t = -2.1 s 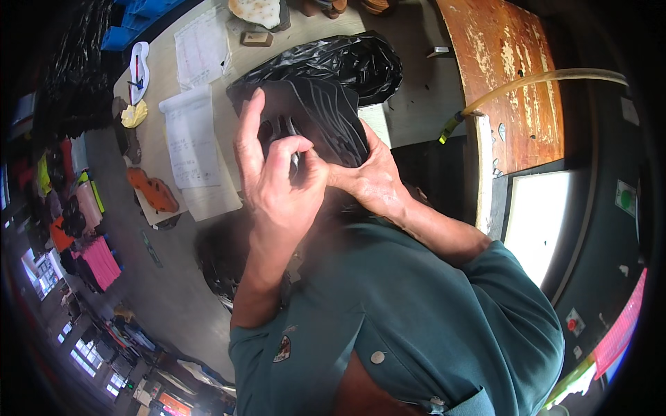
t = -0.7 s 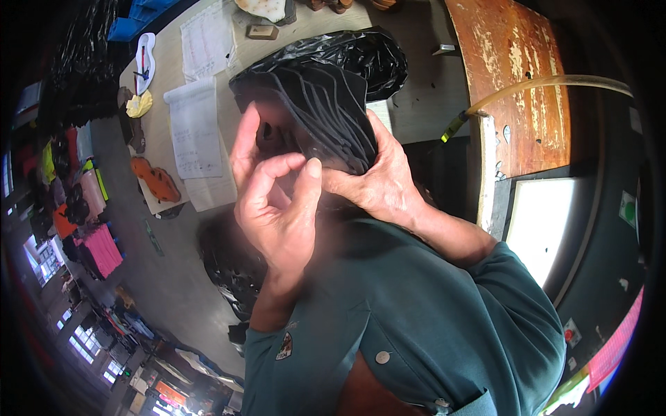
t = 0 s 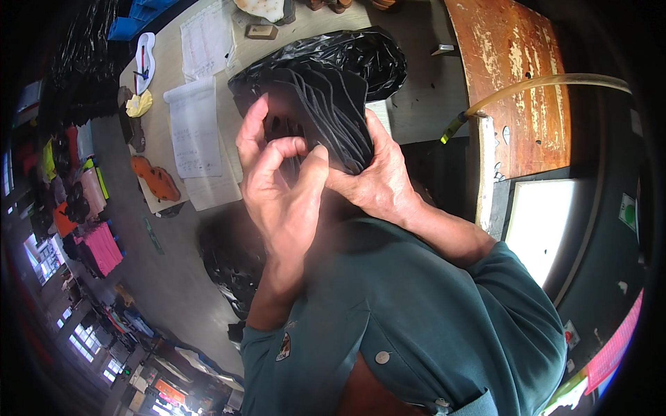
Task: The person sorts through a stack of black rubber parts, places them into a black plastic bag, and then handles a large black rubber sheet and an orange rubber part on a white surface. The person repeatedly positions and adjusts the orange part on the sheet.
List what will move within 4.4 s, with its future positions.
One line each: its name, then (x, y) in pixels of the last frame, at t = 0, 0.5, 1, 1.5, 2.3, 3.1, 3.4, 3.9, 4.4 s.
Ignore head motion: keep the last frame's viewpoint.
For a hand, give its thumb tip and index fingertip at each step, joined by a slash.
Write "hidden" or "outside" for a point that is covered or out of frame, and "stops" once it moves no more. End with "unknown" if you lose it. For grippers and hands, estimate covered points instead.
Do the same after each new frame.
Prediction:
stack of black rubber parts: (312, 119) (312, 117) (311, 114) (311, 113) (299, 116) (290, 112) (288, 116) (292, 118) (303, 114)
left hand: (313, 154)/(310, 155) (306, 158)/(309, 140) (312, 172)/(318, 155) (311, 161)/(310, 148) (294, 162)/(286, 144) (291, 160)/(282, 131) (294, 174)/(267, 127) (308, 177)/(293, 161) (309, 167)/(291, 132)
right hand: (315, 166)/(331, 111) (314, 171)/(330, 120) (311, 167)/(325, 107) (317, 165)/(326, 104) (304, 167)/(316, 108) (294, 162)/(307, 100) (287, 164)/(302, 99) (301, 161)/(310, 98) (318, 152)/(324, 98)

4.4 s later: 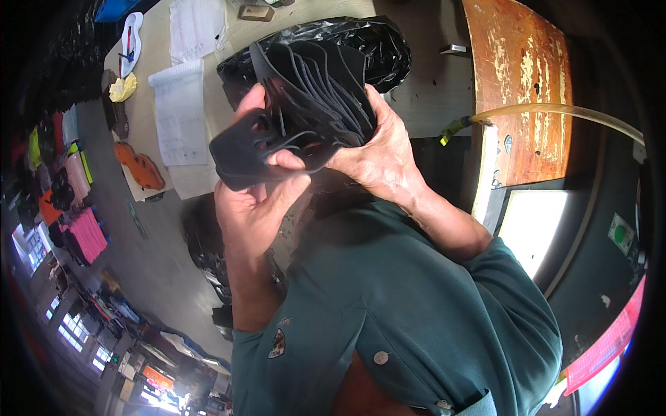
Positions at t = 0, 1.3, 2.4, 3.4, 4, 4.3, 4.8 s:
stack of black rubber parts: (302, 112) (416, 146) (361, 138) (355, 118) (370, 130) (373, 124) (360, 120)
left hand: (307, 172)/(289, 133) (296, 76)/(305, 66) (279, 133)/(295, 62) (274, 153)/(270, 140) (268, 181)/(311, 99) (340, 176)/(327, 102) (340, 147)/(330, 106)
right hand: (316, 154)/(326, 94) (433, 168)/(438, 134) (359, 172)/(387, 120) (356, 150)/(382, 103) (405, 158)/(405, 121) (401, 149)/(403, 118) (387, 172)/(383, 111)

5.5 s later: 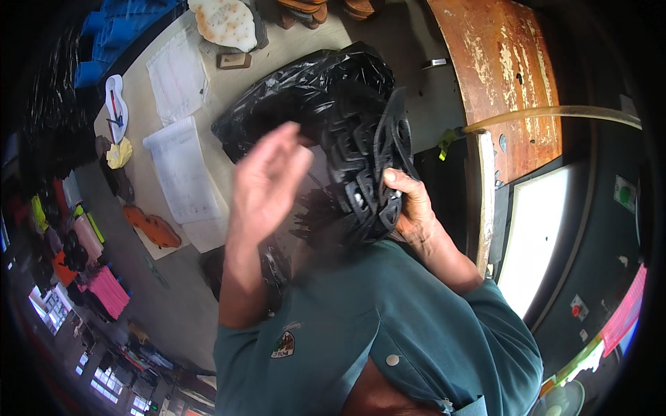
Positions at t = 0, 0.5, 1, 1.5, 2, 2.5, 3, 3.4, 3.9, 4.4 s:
stack of black rubber parts: (356, 172) (330, 151) (338, 134) (329, 123) (306, 127) (252, 151) (256, 152) (259, 149) (234, 167) (223, 177)
black plastic bag: (302, 94) (296, 102) (304, 102) (292, 107) (287, 121) stops
left hand: (296, 153)/(286, 126) (245, 141)/(236, 139) (267, 148)/(259, 143) (271, 157)/(266, 150) (291, 175)/(283, 169) (301, 165)/(288, 163) (299, 167)/(288, 161) (300, 168)/(288, 161) (303, 169)/(288, 161) (304, 174)/(292, 163)
right hand: (388, 171)/(370, 164) (363, 124)/(345, 121) (361, 120)/(348, 118) (344, 95)/(334, 92) (353, 77)/(344, 70) (375, 60)/(357, 60) (384, 57)/(362, 58) (395, 65)/(381, 67) (372, 97)/(366, 94) (357, 93)/(344, 90)

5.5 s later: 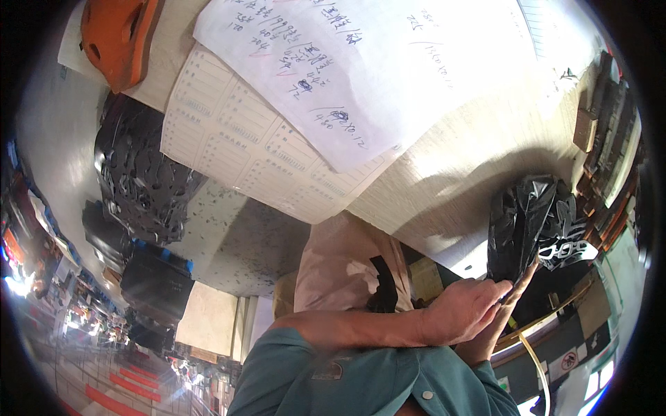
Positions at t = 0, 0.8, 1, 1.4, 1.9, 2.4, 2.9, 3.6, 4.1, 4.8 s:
stack of black rubber parts: (562, 237) (563, 243) (567, 237) (567, 237) (567, 237) (567, 237) (554, 228) (555, 228) (550, 227) (559, 252)
black plastic bag: (518, 224) (522, 218) (527, 230) (515, 230) (507, 226) (503, 219) (504, 213) (499, 207) (494, 203) (521, 202)
left hand: (493, 309)/(506, 281) (505, 314)/(521, 286) (499, 327)/(516, 305) (507, 339)/(521, 326) (508, 326)/(522, 311) (508, 314)/(521, 296) (503, 313)/(516, 294) (503, 315)/(516, 293) (492, 315)/(508, 292) (511, 342)/(529, 340)
right hand: (534, 255)/(520, 232) (523, 272)/(509, 249) (521, 275)/(507, 252) (520, 279)/(507, 256) (522, 282)/(509, 261) (527, 282)/(513, 266) (562, 265)/(562, 251) (559, 247)/(564, 231) (551, 247)/(556, 236) (584, 284)/(588, 265)

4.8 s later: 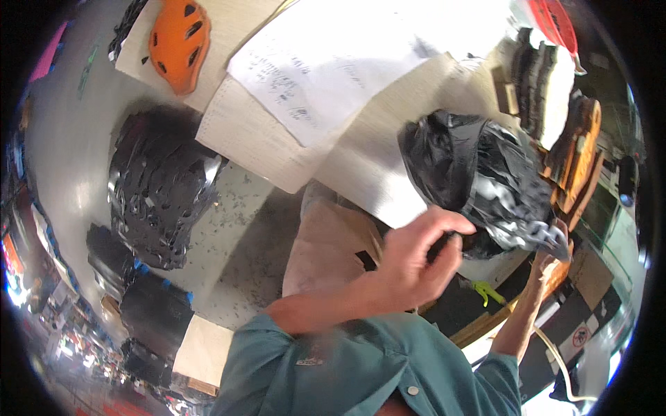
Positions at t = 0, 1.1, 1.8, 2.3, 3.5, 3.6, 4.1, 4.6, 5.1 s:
stack of black rubber parts: (512, 203) (508, 224) stops
black plastic bag: (458, 166) (469, 191) (453, 181) (449, 170) (455, 160) (462, 161) (457, 163) (474, 183) (479, 181)
left hand: (458, 248)/(471, 237) (412, 216)/(431, 196) (411, 201)/(426, 180) (433, 214)/(448, 194) (424, 202)/(433, 185) (447, 226)/(458, 213) (439, 237)/(444, 210) (428, 244)/(447, 221) (440, 270)/(454, 252)
right hand: (561, 238)/(562, 222) (547, 223)/(558, 218) (480, 172)/(493, 151) (478, 167)/(489, 153) (476, 202)/(488, 195) (455, 192)/(461, 178) (491, 199)/(506, 180) (568, 216)/(567, 208) (570, 209)/(570, 201)

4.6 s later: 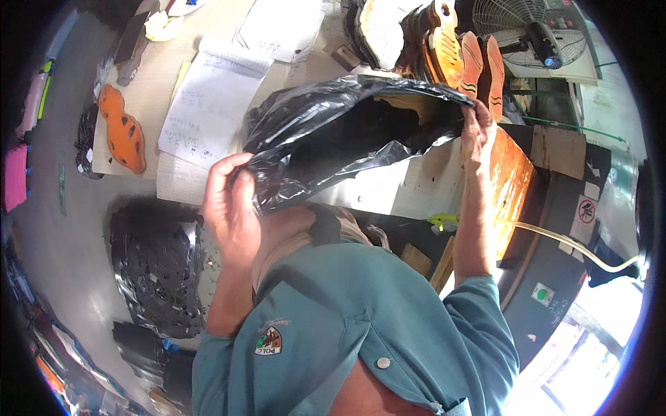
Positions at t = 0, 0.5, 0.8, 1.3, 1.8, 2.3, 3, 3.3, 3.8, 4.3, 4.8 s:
black plastic bag: (338, 133) (349, 130) (340, 134) (331, 150) (333, 150) stops
left hand: (246, 175)/(251, 157) (295, 194)/(297, 178) (291, 198)/(287, 180) (277, 224)/(274, 214) (288, 227)/(290, 221) (291, 235)/(292, 232) (301, 247)/(304, 245) (299, 246)/(302, 244) (300, 246)/(302, 243) (301, 245)/(307, 242) (312, 259)/(314, 254)
right hand: (463, 105)/(459, 99) (458, 98)/(456, 92) (442, 110)/(447, 98) (360, 253)/(355, 245) (214, 300)/(196, 301) (235, 325)/(228, 337) (261, 328)/(265, 335) (263, 328)/(271, 335) (259, 319)/(268, 330) (278, 353)/(284, 363) outside

